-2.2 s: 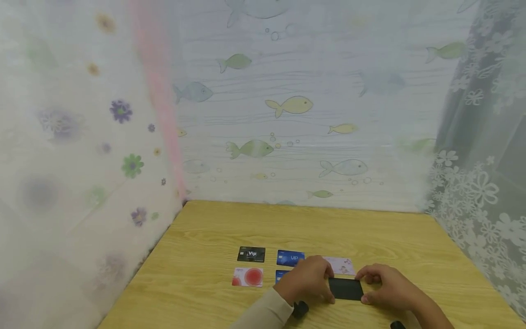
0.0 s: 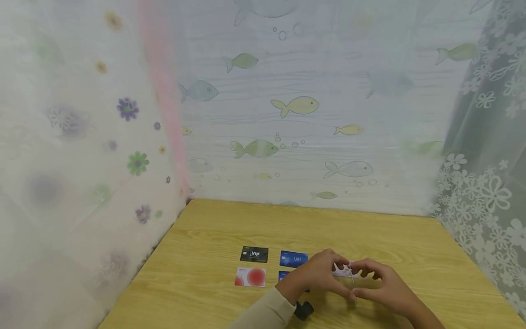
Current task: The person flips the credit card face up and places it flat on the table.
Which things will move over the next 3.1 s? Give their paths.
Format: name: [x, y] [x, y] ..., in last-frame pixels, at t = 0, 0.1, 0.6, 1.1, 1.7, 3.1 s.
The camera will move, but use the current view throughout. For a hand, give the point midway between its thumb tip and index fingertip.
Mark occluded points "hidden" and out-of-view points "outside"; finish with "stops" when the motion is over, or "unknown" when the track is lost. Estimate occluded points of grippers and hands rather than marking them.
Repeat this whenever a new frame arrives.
black VIP credit card: [352, 278] [352, 277] [352, 277] [355, 277] [350, 284] [346, 291]
left hand: [351, 278] [350, 278] [349, 288] [348, 287] [340, 289] [336, 293]
right hand: [348, 276] [349, 276] [352, 272] [357, 273] [358, 281] [354, 290]

